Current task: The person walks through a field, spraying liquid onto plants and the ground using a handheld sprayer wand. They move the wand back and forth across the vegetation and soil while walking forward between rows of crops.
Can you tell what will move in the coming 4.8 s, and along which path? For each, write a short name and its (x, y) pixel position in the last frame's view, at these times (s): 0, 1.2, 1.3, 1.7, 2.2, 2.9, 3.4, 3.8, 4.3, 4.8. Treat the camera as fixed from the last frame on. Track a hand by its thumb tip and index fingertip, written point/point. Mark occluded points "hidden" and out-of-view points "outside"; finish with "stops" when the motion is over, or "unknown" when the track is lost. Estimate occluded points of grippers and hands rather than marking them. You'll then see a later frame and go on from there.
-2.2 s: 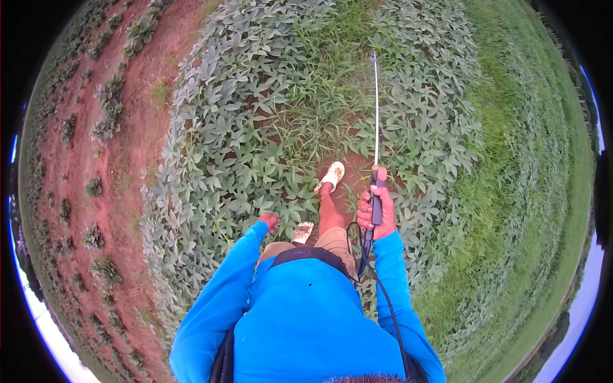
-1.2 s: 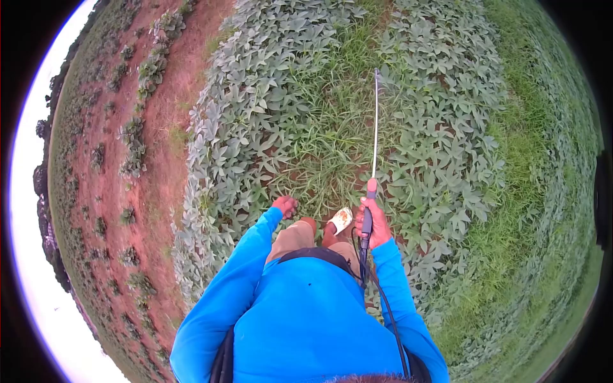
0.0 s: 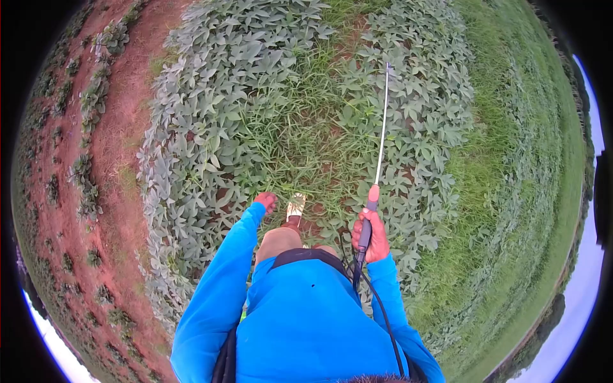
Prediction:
handheld sprayer wand: (377, 179) (395, 52) (394, 39) (378, 13) (401, 4) outside outside outside outside outside
left hand: (274, 198)/(277, 199) (268, 141)/(270, 145) (271, 120)/(274, 125) (283, 75)/(286, 81) (289, 78)/(286, 83) (311, 12)/(312, 18) (309, 9)/(309, 15) (313, 3)/(314, 8) outside outside
right hand: (368, 211)/(364, 218) (389, 67)/(384, 77) (391, 53)/(386, 63) (391, 29)/(386, 35) (402, 15)/(401, 21) outside outside outside outside outside

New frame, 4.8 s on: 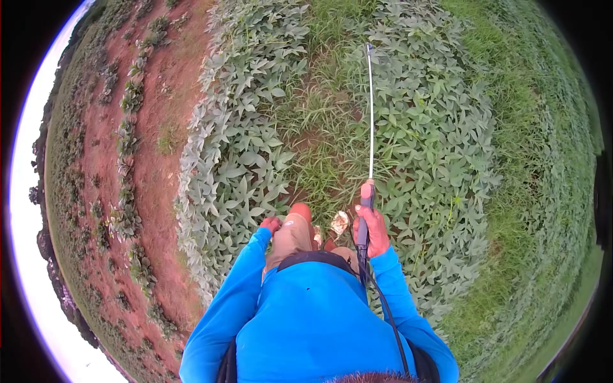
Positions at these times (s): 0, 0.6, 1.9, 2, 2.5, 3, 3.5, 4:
handheld sprayer wand: (371, 174) (327, 74) outside outside outside outside outside outside
left hand: (279, 220)/(280, 222) (288, 153)/(291, 158) (263, 84)/(266, 88) (260, 70)/(264, 74) (274, 32)/(277, 38) (276, 27)/(278, 33) (304, 0)/(306, 5) outside
right hand: (361, 208)/(362, 214) (349, 94)/(344, 106) outside outside outside outside outside outside

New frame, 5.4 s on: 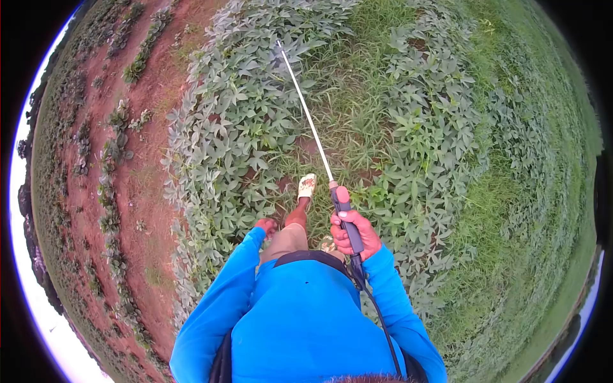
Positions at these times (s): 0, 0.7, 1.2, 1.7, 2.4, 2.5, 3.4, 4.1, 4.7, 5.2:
handheld sprayer wand: (330, 177) (404, 91) (372, 49) outside outside outside outside outside outside outside
left hand: (273, 222)/(276, 226) (278, 139)/(281, 144) (278, 131)/(280, 135) (288, 57)/(289, 64) (298, 45)/(299, 52) (309, 31)/(313, 36) unknown
right hand: (344, 214)/(340, 224) (402, 119)/(396, 130) (384, 65)/(376, 73) (366, 0)/(363, 6) (406, 5)/(405, 9) outside/(405, 2) outside outside outside outside

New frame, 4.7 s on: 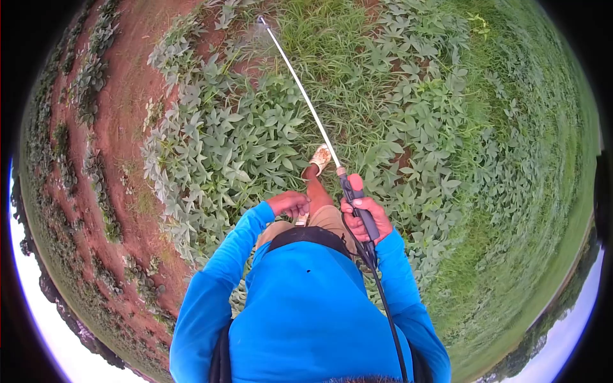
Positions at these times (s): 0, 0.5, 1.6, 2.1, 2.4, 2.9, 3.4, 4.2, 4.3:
handheld sprayer wand: (338, 164) (422, 146) (354, 40) outside outside outside outside outside outside
left hand: (304, 198)/(305, 210) (260, 168)/(262, 173) (261, 121)/(263, 127) (263, 62)/(266, 70) (259, 62)/(263, 69) (265, 45)/(268, 51) (257, 49)/(261, 56) (266, 39)/(269, 45) (267, 38)/(270, 44)
right hand: (358, 199)/(355, 211) (413, 181)/(411, 193) (387, 65)/(388, 80) outside/(381, 1) outside outside outside outside outside

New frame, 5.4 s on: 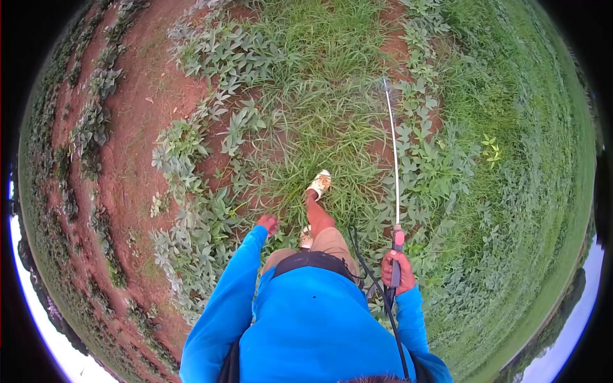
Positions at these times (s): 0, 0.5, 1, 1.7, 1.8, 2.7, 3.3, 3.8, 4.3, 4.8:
handheld sprayer wand: (397, 218) (409, 142) (333, 59) (384, 11) (385, 3) outside outside outside outside outside
left hand: (276, 220)/(277, 221) (264, 162)/(265, 167) (259, 151)/(260, 156) (272, 83)/(275, 89) (273, 85)/(275, 91) (260, 63)/(263, 70) (265, 32)/(267, 38) outside outside outside
right hand: (394, 253)/(392, 261) (411, 173)/(404, 185) (354, 86)/(357, 98) (385, 24)/(386, 35) (384, 15)/(384, 25) outside outside outside outside outside

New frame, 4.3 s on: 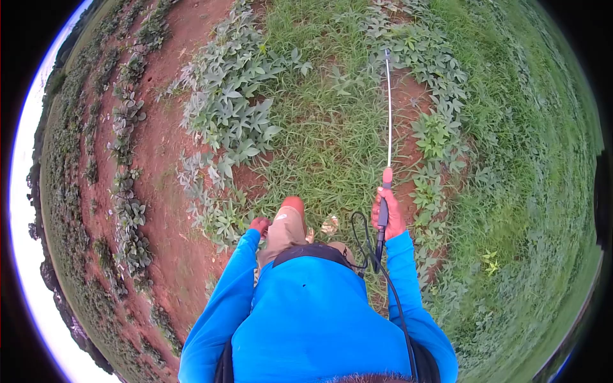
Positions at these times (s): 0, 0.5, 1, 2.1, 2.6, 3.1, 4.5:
handheld sprayer wand: (389, 164) (379, 125) (297, 82) (308, 24) outside outside outside
left hand: (268, 221)/(270, 225) (278, 186)/(281, 191) (274, 147)/(278, 150) (265, 115)/(269, 120) (255, 68)/(259, 73) (262, 58)/(263, 64) (295, 1)/(297, 5)
right hand: (381, 190)/(380, 201) (381, 150)/(378, 163) (323, 90)/(319, 103) (319, 31)/(316, 39) outside/(305, 5) outside/(334, 2) outside

